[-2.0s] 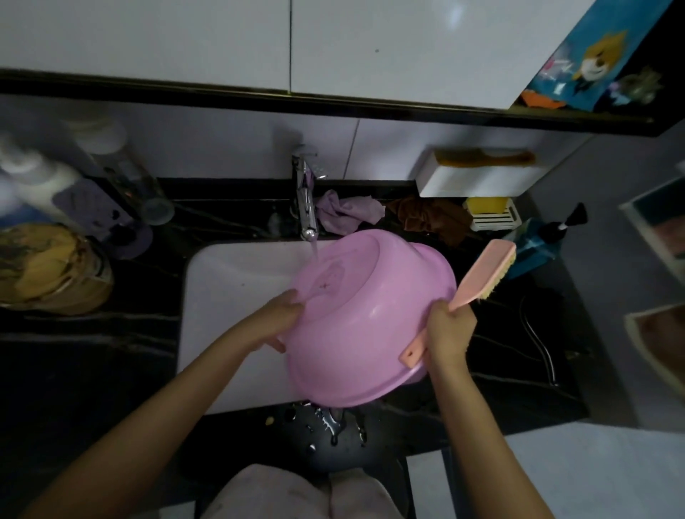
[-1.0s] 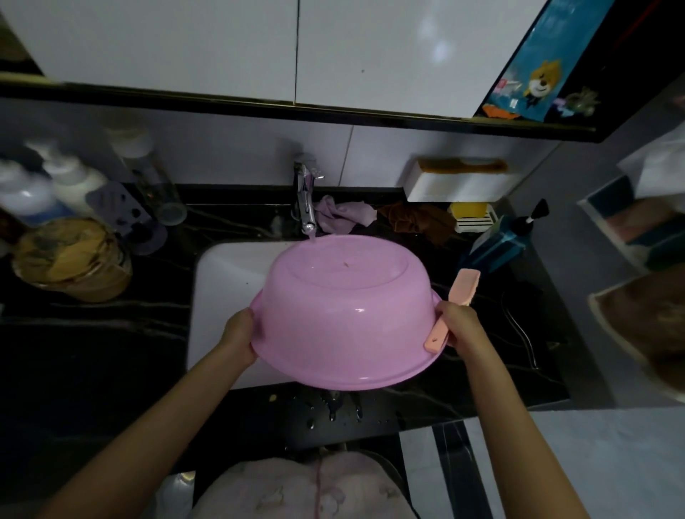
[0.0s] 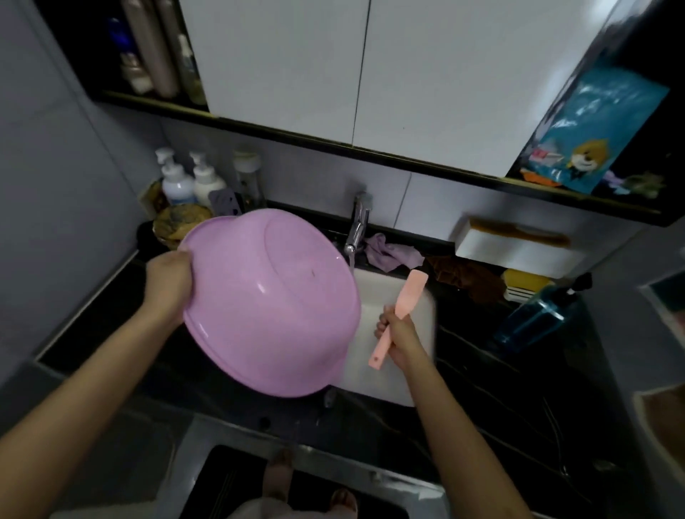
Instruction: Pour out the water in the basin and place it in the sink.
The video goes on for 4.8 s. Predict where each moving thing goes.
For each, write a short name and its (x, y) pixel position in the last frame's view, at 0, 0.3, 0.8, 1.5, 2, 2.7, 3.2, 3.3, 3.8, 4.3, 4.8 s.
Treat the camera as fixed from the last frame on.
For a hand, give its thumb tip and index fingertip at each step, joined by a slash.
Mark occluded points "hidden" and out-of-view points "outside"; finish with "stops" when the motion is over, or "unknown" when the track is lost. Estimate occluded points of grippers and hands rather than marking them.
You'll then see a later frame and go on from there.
pink plastic basin: (272, 302) (255, 275) (247, 267) (270, 268) (296, 306) (332, 317) (392, 305) (392, 309) (321, 296) (338, 307) (371, 309)
peach long-handled scrub brush: (399, 317) (375, 282) (357, 273) (392, 301) (417, 322) (428, 328) (476, 279) (480, 278) (409, 319) (426, 313) (456, 313)
left hand: (187, 255)/(193, 264) (188, 213)/(195, 238) (181, 210)/(194, 229) (285, 272)/(252, 233) (287, 372)/(289, 353) (308, 366)/(317, 370) (326, 361)/(332, 349) (329, 356)/(332, 350) (299, 333)/(284, 317) (273, 324)/(252, 287) (349, 316)/(344, 292)
right hand: (384, 312)/(389, 312) (357, 276)/(361, 273) (352, 255)/(346, 267) (379, 294)/(374, 300) (402, 313)/(394, 319) (405, 331)/(407, 316) (459, 289)/(473, 288) (461, 289)/(469, 292) (386, 318)/(386, 313) (402, 313)/(409, 300) (431, 315)/(441, 306)

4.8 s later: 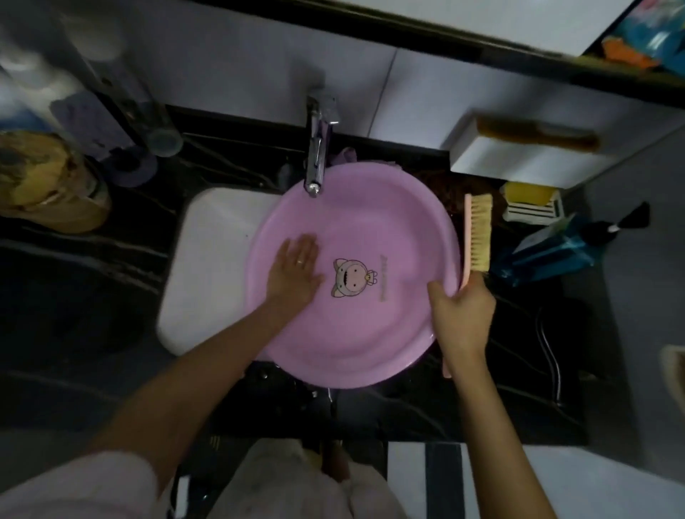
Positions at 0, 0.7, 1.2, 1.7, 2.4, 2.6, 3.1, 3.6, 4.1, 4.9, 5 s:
pink plastic basin: (353, 275) (348, 277) (311, 287) (256, 267) (215, 279) (187, 270) (199, 256) (190, 217) (198, 245) (214, 273) (217, 274)
peach long-handled scrub brush: (468, 276) (461, 294) (441, 299) (389, 264) (344, 175) (350, 174) (427, 304) (381, 300) (389, 299) (462, 301) (463, 294)
left hand: (322, 269)/(312, 238) (298, 339)/(310, 310) (219, 268)/(213, 245) (166, 260)/(150, 239) (133, 267)/(122, 237) (110, 255)/(96, 228) (139, 295)/(130, 283) (159, 310)/(149, 319) (141, 320)/(132, 314) (184, 361)/(190, 370) (185, 363)/(194, 373)
right hand: (434, 280)/(447, 264) (433, 291)/(445, 284) (417, 293)/(422, 282) (386, 273)/(394, 273) (337, 171)/(328, 119) (350, 178)/(347, 142) (416, 295)/(407, 258) (383, 303)/(372, 269) (391, 303)/(380, 271) (464, 298)/(463, 296) (467, 300)/(468, 289)

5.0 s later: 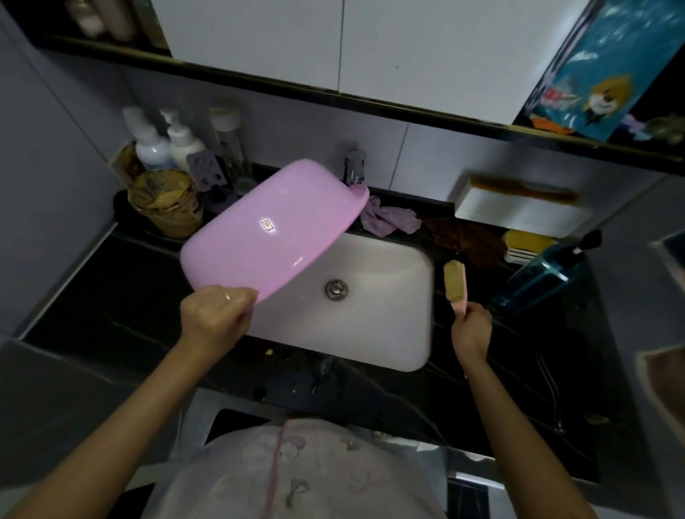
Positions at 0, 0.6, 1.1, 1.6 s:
pink plastic basin: (273, 232) (241, 236) (287, 272) (336, 287)
left hand: (243, 288)/(248, 292) (173, 267)/(164, 260) (204, 277)/(200, 268) (266, 289)/(255, 294)
right hand: (464, 314)/(467, 308) (346, 266)/(361, 255) (385, 276)/(393, 284) (413, 304)/(411, 320)

